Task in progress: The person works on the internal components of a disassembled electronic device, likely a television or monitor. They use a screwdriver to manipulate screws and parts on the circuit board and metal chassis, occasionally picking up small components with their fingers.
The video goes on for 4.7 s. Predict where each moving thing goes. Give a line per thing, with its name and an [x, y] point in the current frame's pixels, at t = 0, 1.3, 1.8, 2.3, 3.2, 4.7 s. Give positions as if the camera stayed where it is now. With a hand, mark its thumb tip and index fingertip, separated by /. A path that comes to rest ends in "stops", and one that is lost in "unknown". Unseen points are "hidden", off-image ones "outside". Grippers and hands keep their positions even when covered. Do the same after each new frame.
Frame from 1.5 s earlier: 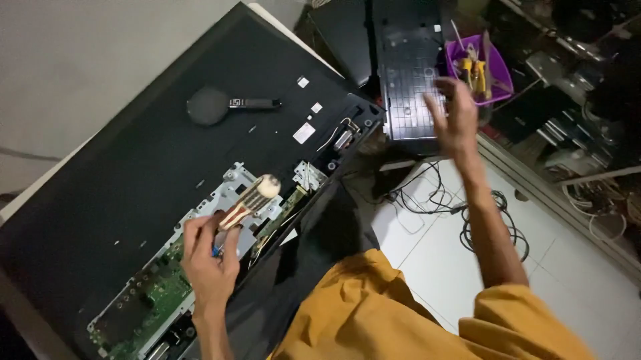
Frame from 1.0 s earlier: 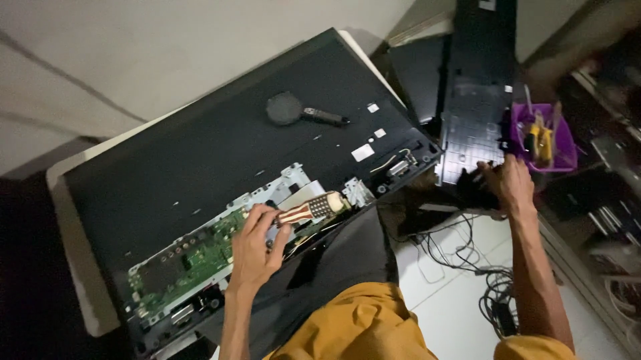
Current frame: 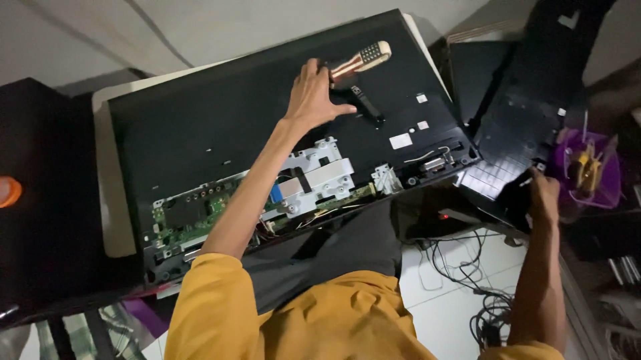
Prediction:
screwdriver with American flag handle: [351, 65] [189, 108] [121, 145] [89, 165] [90, 146] [108, 103]
black magnifying glass: [354, 90] [227, 135] [175, 175] [145, 189] [139, 169] [141, 121]
long black plastic back cover: [531, 90] [626, 96] hidden hidden [240, 94] [251, 90]
left hand: [354, 110]/[328, 82] [220, 146]/[192, 135] [170, 183]/[158, 160] [148, 196]/[123, 168] [141, 176]/[111, 150] [142, 128]/[126, 125]
right hand: [529, 168]/[521, 179] outside unknown

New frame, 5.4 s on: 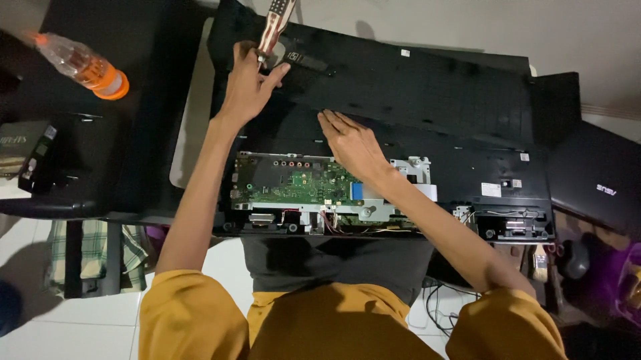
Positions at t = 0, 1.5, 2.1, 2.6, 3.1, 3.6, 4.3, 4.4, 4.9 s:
screwdriver with American flag handle: [272, 32] [286, 6] [284, 27] [279, 34] [262, 60] [328, 66] [315, 70] stops
black magnifying glass: [290, 56] [301, 36] [296, 56] [295, 62] [286, 87] [358, 101] [347, 106] stops
long black plastic back cover: [396, 90] [403, 75] [391, 54] [384, 55] [387, 98] [394, 109] [379, 96] stops
left hand: [285, 68]/[273, 51] [294, 47]/[277, 27] [290, 66]/[271, 50] [288, 69]/[265, 50] [270, 96]/[252, 73] [322, 105]/[305, 81] [308, 102]/[291, 85] [309, 103]/[294, 82] [311, 105]/[293, 89]
right hand: [331, 134]/[321, 114] [337, 123]/[321, 92] [343, 118]/[321, 111] [405, 77]/[411, 78] [394, 119]/[397, 120] [492, 133]/[488, 130] [554, 270]/[562, 264] [530, 251]/[549, 245] [510, 230]/[550, 222]

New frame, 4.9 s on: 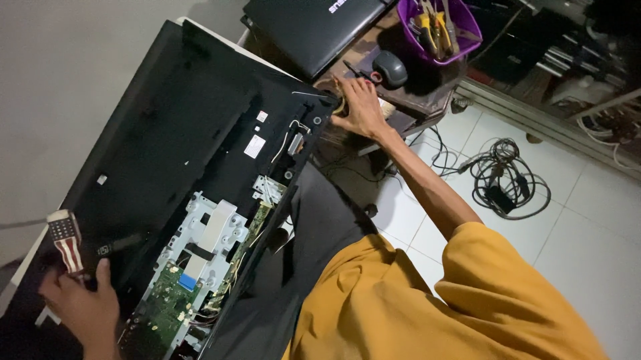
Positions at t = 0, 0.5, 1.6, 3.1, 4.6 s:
screwdriver with American flag handle: [69, 248] [71, 247] [79, 243] [86, 247] [86, 241]
roll of brown tape: [342, 103] [367, 72] stops
bunch of small black screws: hidden hidden hidden [282, 69] [192, 153]
right hand: [328, 117]/[337, 76] [337, 107]/[334, 95] [340, 113]/[342, 113] [270, 80]/[271, 78] [353, 85]/[349, 87]

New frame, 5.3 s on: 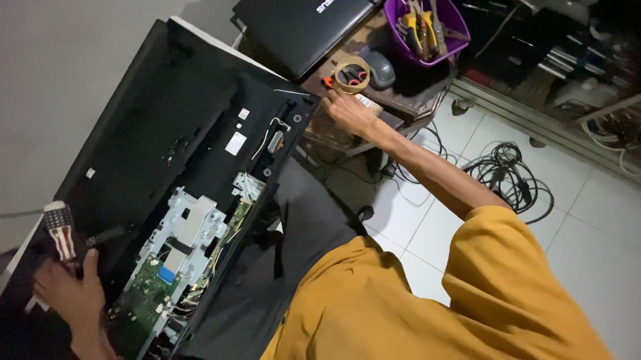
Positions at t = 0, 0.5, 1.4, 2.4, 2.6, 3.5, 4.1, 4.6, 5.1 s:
screwdriver with American flag handle: [62, 238] [71, 237] [64, 238] [61, 236] [48, 242] [3, 262] [30, 268] [26, 262] [34, 248]
left hand: [93, 251]/[64, 260] [99, 253]/[73, 262] [92, 251]/[70, 266] [74, 253]/[75, 266] [61, 259]/[69, 267] [19, 285]/[34, 293] [23, 292]/[30, 298] [23, 286]/[18, 287] [46, 273]/[22, 270]
right hand: [335, 115]/[325, 98] [251, 83]/[241, 81] [168, 149]/[163, 142] [162, 140]/[163, 138] [146, 154]/[145, 150] [143, 144]/[136, 144] [153, 147]/[147, 147] [152, 147]/[155, 147] [132, 159]/[131, 156]

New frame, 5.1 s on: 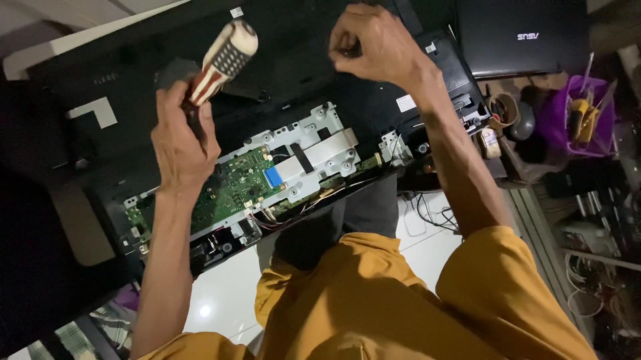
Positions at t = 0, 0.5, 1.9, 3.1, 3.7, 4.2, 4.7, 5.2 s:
screwdriver with American flag handle: [215, 72] [234, 66] [217, 75] [369, 129] [438, 103] [433, 99] [440, 92] [435, 95]
left hand: [207, 107]/[189, 86] [230, 124]/[238, 115] [221, 110]/[216, 109] [326, 152]/[326, 148] [159, 225]/[166, 222] [80, 295]/[103, 279] [73, 311]/[89, 303] [78, 314]/[89, 303]
right hand: [334, 51]/[336, 48] [239, 104]/[248, 97] [353, 35]/[351, 35] [381, 133]/[385, 111] [474, 105]/[455, 103] [461, 105]/[449, 98] [465, 104]/[456, 100] [461, 104]/[446, 103]

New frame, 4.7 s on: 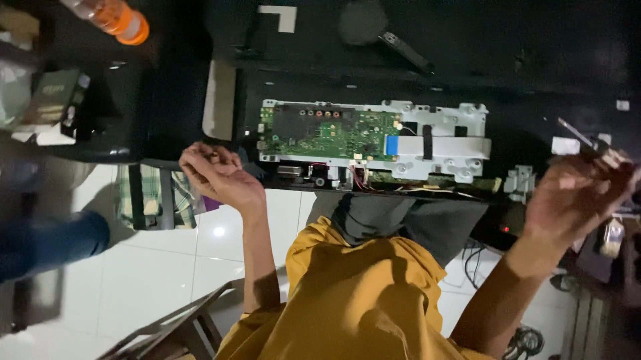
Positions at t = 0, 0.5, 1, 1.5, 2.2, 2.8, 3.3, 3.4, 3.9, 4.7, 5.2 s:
screwdriver with American flag handle: [606, 153] [597, 152] [470, 166] [470, 175] [478, 178] [487, 184] [474, 180] [466, 179] [440, 183] [423, 192] [441, 205]
small silver screw: hidden hidden [364, 171] [368, 176] [387, 178] [390, 184] [361, 182] [357, 181] [316, 185] [325, 184] [344, 191]
left hand: [195, 155]/[205, 156] [197, 159]/[205, 156] [356, 176]/[356, 167] [362, 182]/[365, 172] [381, 183]/[383, 173] [384, 189]/[392, 182] [357, 188]/[361, 179] [351, 185]/[353, 178] [312, 189]/[314, 180] [319, 187]/[320, 180] [339, 191]/[342, 189]
right hand: [629, 178]/[621, 169] [623, 176]/[606, 167] [501, 168]/[518, 148] [494, 180]/[516, 160] [505, 183]/[518, 163] [515, 188]/[519, 170] [504, 184]/[516, 161] [491, 182]/[506, 161] [461, 189]/[497, 162] [439, 195]/[463, 175] [458, 206]/[479, 191]

